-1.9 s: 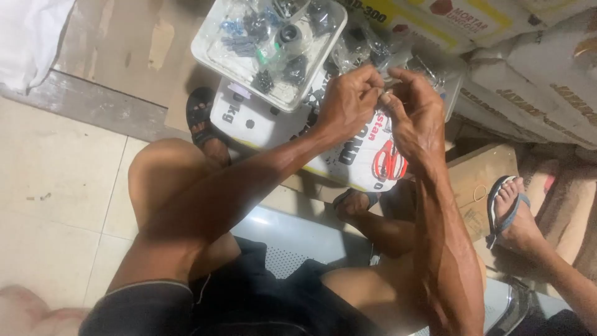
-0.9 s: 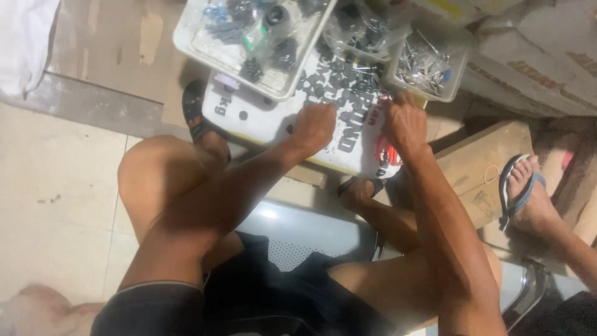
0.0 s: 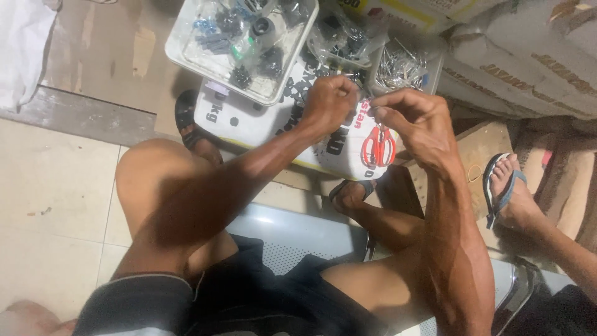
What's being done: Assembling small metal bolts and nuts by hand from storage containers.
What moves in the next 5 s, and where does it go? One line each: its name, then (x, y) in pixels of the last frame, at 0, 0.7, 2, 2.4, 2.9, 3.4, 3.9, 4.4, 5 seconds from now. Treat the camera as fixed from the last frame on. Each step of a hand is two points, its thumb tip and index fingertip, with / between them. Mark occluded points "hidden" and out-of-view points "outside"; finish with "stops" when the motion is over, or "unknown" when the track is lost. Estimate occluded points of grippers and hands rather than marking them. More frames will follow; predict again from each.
silver metal bolt: (370, 105) (359, 81) hidden hidden hidden hidden hidden hidden hidden
silver metal bolt: hidden hidden hidden hidden hidden (354, 125) (351, 99) (353, 94) (346, 92)
left hand: (353, 93)/(357, 94) (350, 75)/(353, 71) (315, 152)/(313, 155) (314, 118)/(315, 115) (322, 113)/(323, 114) (317, 102)/(319, 102) (340, 86)/(349, 84) (343, 88)/(350, 83) (330, 107)/(332, 103)
right hand: (380, 111)/(374, 102) (370, 89)/(366, 84) (374, 123)/(371, 107) (375, 115)/(372, 115) (359, 125)/(357, 121) (355, 125)/(355, 119) (359, 108)/(356, 93) (357, 103)/(355, 93) (351, 96)/(351, 93)

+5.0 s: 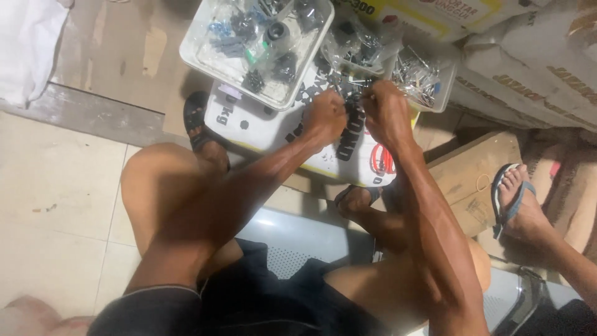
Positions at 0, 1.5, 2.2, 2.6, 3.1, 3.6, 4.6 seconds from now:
silver metal bolt: hidden (385, 112) (369, 104) (358, 98) hidden hidden hidden
left hand: (344, 111)/(346, 107) (347, 100)/(352, 102) (362, 97)/(369, 97) (348, 100)/(358, 98) (323, 119)/(322, 111) (314, 114)/(314, 108) (369, 93)/(371, 87)
right hand: (365, 100)/(365, 97) (391, 125)/(386, 105) (377, 107)/(369, 98) (362, 102)/(361, 95) (373, 106)/(375, 100) (377, 112)/(377, 108) (397, 127)/(400, 94)

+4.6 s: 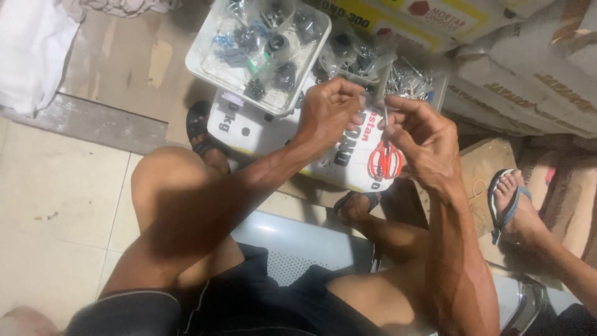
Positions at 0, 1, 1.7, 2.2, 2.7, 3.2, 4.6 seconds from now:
silver metal bolt: (385, 115) (371, 102) hidden hidden hidden hidden hidden
left hand: (359, 101)/(361, 95) (367, 104)/(376, 104) (331, 132)/(323, 120) (313, 131)/(310, 124) (316, 117)/(316, 119) (327, 113)/(328, 116) (351, 100)/(356, 101)
right hand: (386, 131)/(388, 100) (377, 108)/(372, 95) (338, 103)/(337, 99) (372, 127)/(371, 121) (375, 122)/(372, 119) (389, 129)/(388, 120) (374, 135)/(367, 138)

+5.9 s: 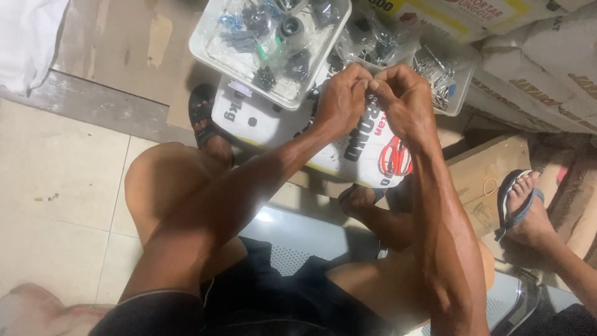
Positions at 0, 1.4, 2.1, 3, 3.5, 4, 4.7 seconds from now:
silver metal bolt: hidden hidden (412, 115) (390, 102) (386, 92) (366, 76) hidden
left hand: (364, 79)/(370, 89) (334, 122)/(332, 116) (335, 114)/(335, 109) (380, 91)/(385, 83) (376, 84)/(383, 85) (357, 78)/(362, 61) (364, 64)/(358, 68)
right hand: (373, 83)/(375, 85) (388, 116)/(390, 106) (411, 136)/(414, 119) (402, 113)/(397, 105) (391, 105)/(394, 94) (381, 83)/(370, 85) (359, 70)/(364, 77)

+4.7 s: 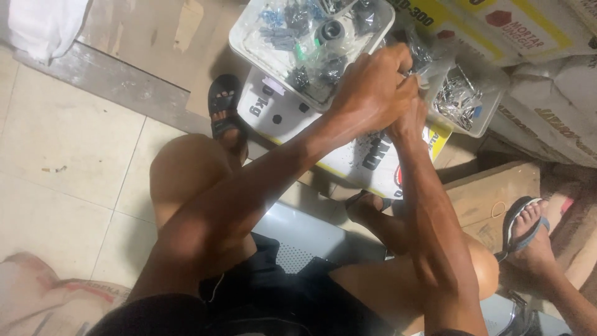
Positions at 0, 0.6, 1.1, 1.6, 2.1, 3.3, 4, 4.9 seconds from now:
left hand: (413, 80)/(406, 84) (413, 90)/(408, 96) (411, 99)/(412, 89) (428, 114)/(431, 125) (415, 116)/(418, 126) (378, 113)/(378, 112) (377, 120)/(378, 119) (392, 100)/(392, 98)
right hand: (394, 81)/(397, 89) (381, 85)/(385, 88) (425, 103)/(416, 107) (486, 123)/(486, 109) (452, 130)/(450, 118) (413, 161)/(410, 144) (397, 119)/(398, 112) (389, 113)/(394, 104)

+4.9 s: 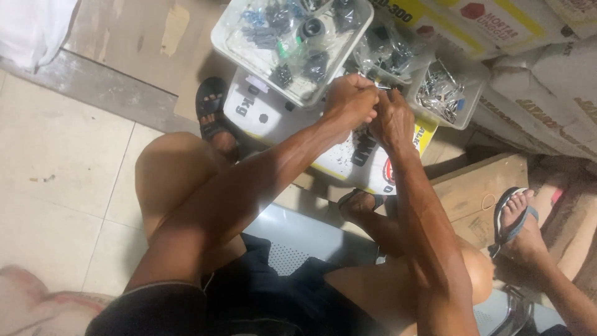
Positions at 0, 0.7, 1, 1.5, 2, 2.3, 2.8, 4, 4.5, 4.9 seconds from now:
silver metal bolt: (382, 88) (413, 99) (429, 97) (440, 92) hidden hidden hidden hidden hidden hidden
silver metal bolt: hidden hidden hidden hidden hidden hidden hidden hidden (426, 110) (413, 105)
left hand: (371, 93)/(373, 92) (408, 107)/(412, 103) (407, 91)/(408, 108) (434, 89)/(428, 85) (404, 89)/(403, 98) (396, 87)/(391, 87) (396, 52)/(402, 42) (360, 102)/(361, 103) (407, 107)/(413, 109) (401, 105)/(404, 113)
right hand: (373, 109)/(378, 100) (426, 103)/(429, 99) (439, 104)/(445, 94) (443, 97)/(451, 92) (430, 123)/(428, 127) (411, 130)/(405, 133) (376, 106)/(381, 105) (421, 124)/(421, 116) (429, 125)/(434, 104) (418, 109)/(421, 98)

